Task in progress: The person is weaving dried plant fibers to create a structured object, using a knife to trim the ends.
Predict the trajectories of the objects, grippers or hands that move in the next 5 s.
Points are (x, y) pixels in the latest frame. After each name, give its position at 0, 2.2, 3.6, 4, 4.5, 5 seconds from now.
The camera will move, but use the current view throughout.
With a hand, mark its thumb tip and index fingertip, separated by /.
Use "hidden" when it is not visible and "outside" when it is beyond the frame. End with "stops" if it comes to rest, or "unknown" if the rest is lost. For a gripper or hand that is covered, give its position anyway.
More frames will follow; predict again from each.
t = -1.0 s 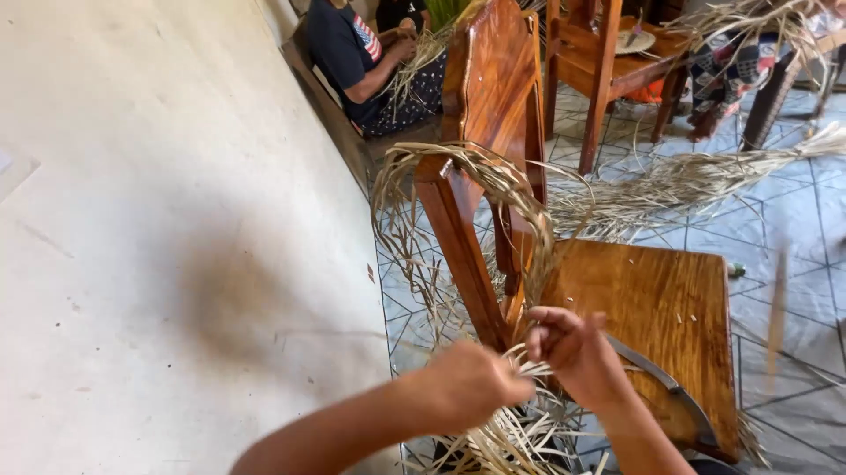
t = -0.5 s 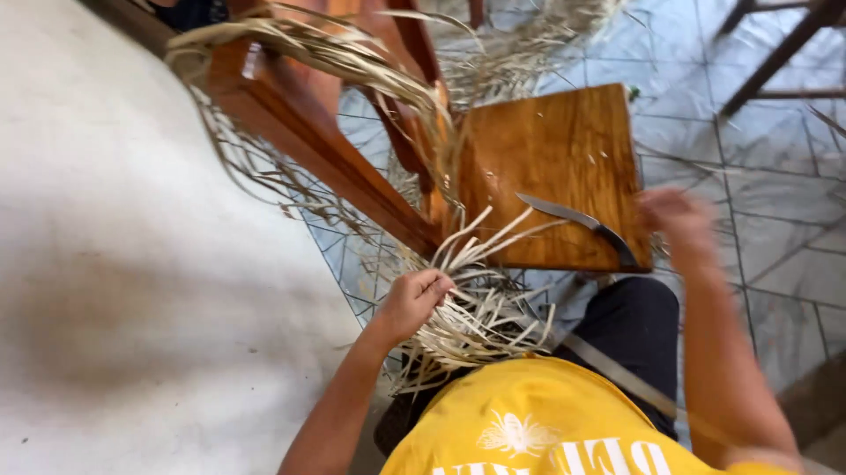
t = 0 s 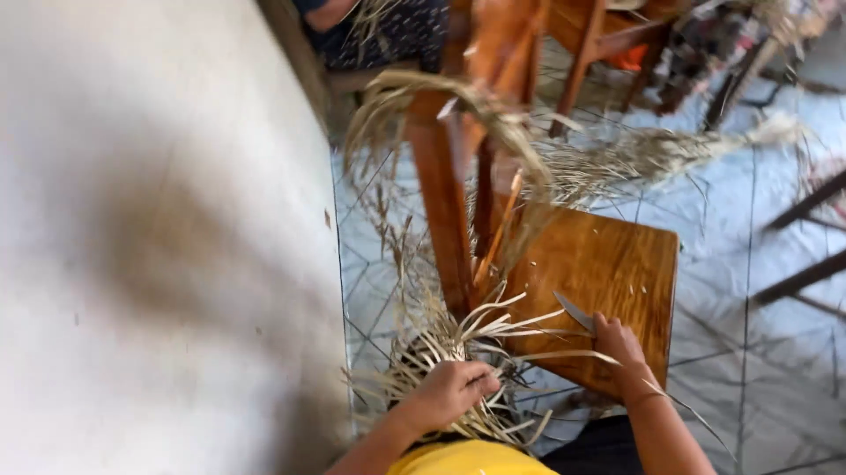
black-handled knife: (598, 332) (523, 376) (548, 350) (595, 352) (654, 378) (699, 432)
single dried fiber strip: (582, 354) (566, 417) (592, 471) (494, 355) (514, 362) (550, 365)
left hand: (496, 386)/(490, 391) outside/(294, 462) (491, 373)/(470, 396) (463, 386)/(446, 408) (390, 399)/(361, 418) (287, 340)/(309, 343)
right hand: (601, 337)/(601, 327) (540, 384)/(521, 391) (508, 325)/(509, 346) (540, 308)/(536, 327) (597, 320)/(590, 340) (690, 400)/(656, 407)

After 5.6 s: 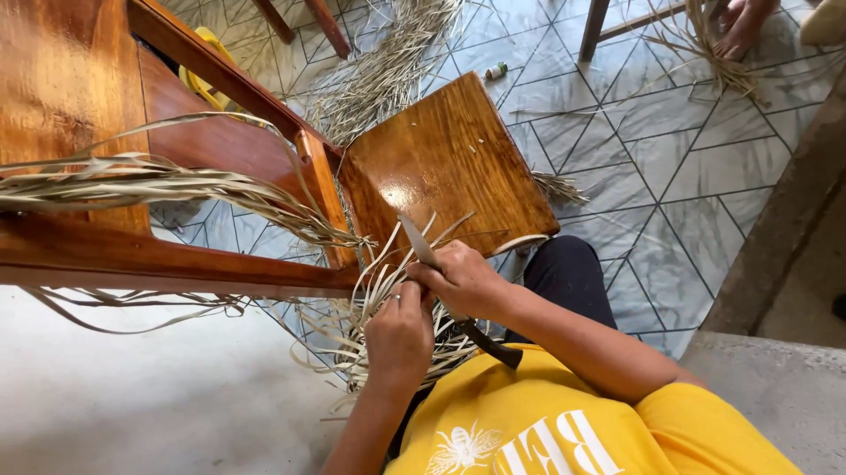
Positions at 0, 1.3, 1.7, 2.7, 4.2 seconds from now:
black-handled knife: (447, 290) (607, 235) (483, 306) (452, 317) hidden
single dried fiber strip: (509, 244) hidden (373, 289) (369, 320) (487, 240)
right hand: (410, 268)/(424, 286) (595, 190)/(594, 219) (453, 264)/(437, 296) (414, 303)/(426, 325) (409, 294)/(433, 302)

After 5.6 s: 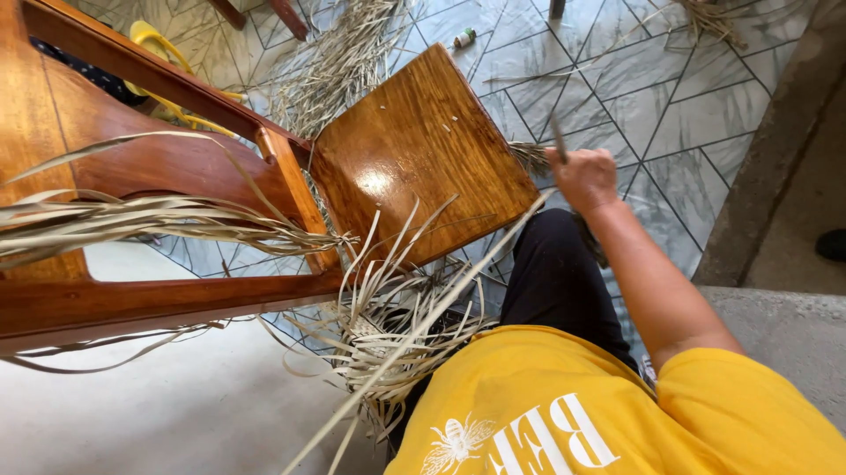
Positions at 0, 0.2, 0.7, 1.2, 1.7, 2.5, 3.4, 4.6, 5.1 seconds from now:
black-handled knife: (574, 185) (604, 175) (476, 292) (465, 309) (508, 229) (484, 255) (490, 248) (513, 226) (494, 268)
single dried fiber strip: (430, 321) (430, 314) (432, 288) (420, 296) (430, 302) (457, 269) (350, 327) (426, 305) (438, 264)
right hand: (549, 153)/(568, 172) (597, 131)/(594, 167) (422, 258)/(437, 294) (410, 280)/(446, 309) (472, 197)/(500, 220) (440, 227)/(445, 247) (447, 222)/(478, 244) (482, 201)/(509, 218) (458, 230)/(457, 242)

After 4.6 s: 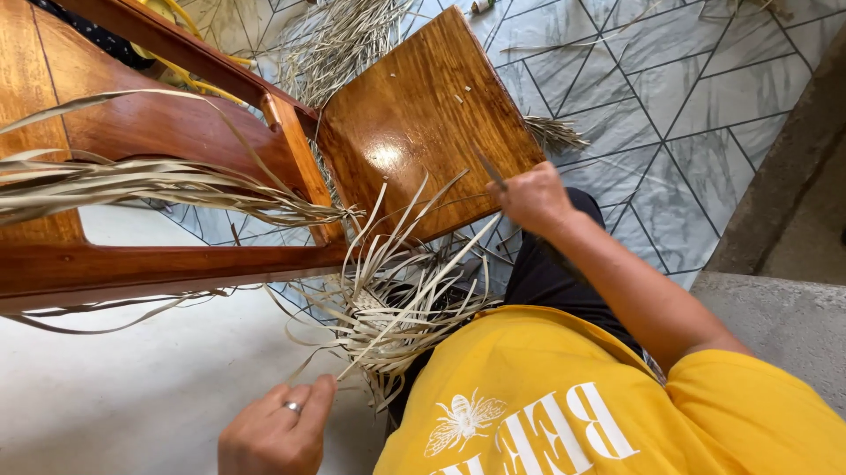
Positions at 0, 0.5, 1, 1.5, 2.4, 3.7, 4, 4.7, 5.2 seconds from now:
black-handled knife: (522, 214) (500, 256) (485, 236) (557, 150) (494, 190) (485, 204) (537, 163) (507, 119) (519, 114)
single dried fiber strip: (430, 290) (443, 250) (446, 269) (406, 197) (441, 191) (413, 255) (290, 332) (262, 428) (320, 367)
left hand: (312, 394)/(326, 380) (413, 294)/(412, 311) (416, 325)/(422, 332) (350, 314)/(361, 317) (411, 311)/(420, 318) (374, 298)/(385, 304) (249, 391)/(272, 394) (279, 473)/(281, 471) (345, 415)/(347, 417)
right hand: (491, 188)/(518, 206) (465, 215)/(463, 228) (443, 196)/(468, 217) (556, 117)/(549, 154) (465, 146)/(480, 179) (453, 163)/(468, 189) (513, 122)/(533, 156) (488, 129)/(498, 102) (513, 123)/(511, 98)

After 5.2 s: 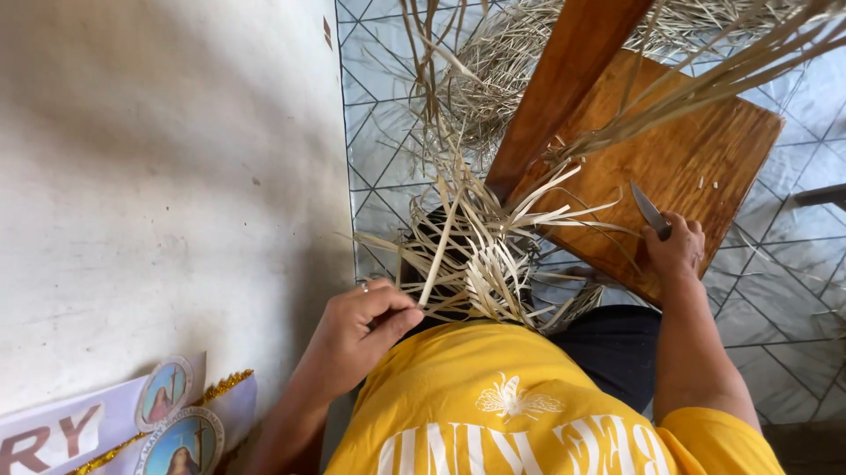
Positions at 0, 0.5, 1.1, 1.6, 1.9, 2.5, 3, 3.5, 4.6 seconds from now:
partly woven fiber piece: (486, 268) (486, 268) (486, 268) (486, 268) (500, 252) (518, 258) (518, 250) (511, 242) (504, 243)
single dried fiber strip: (436, 257) (540, 267) (583, 340) (706, 303) (623, 249) (608, 237) (609, 231) (528, 227) (506, 222)
left hand: (419, 319)/(415, 321) (516, 336)/(510, 334) (475, 310)/(485, 320) (461, 258)/(459, 265) (510, 267)/(505, 265) (504, 255)/(517, 245) (486, 255)/(485, 257) (451, 250)/(448, 256) (449, 243)/(463, 245)
right hand: (646, 231)/(665, 216) (559, 292)/(540, 291) (666, 352)/(658, 346) (789, 269)/(787, 243) (530, 272)/(526, 259) (518, 242)/(520, 236) (515, 236)/(516, 230) (540, 232)/(537, 221) (514, 223)/(514, 217)

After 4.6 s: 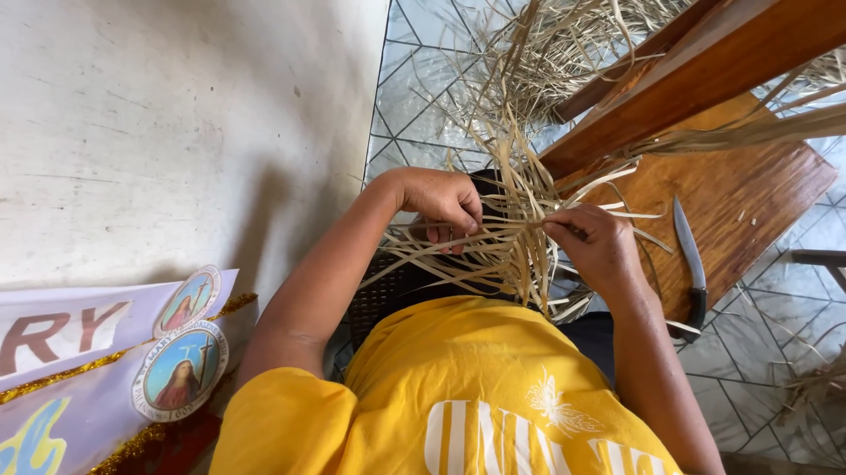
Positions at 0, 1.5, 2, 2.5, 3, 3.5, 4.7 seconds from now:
left hand: (470, 229)/(480, 235) (468, 233)/(475, 246) stops
right hand: (545, 227)/(547, 222) (543, 223)/(544, 218) (545, 220)/(546, 216) (539, 224)/(539, 220) (542, 224)/(542, 218) (561, 220)/(562, 214) (546, 227)/(549, 221)

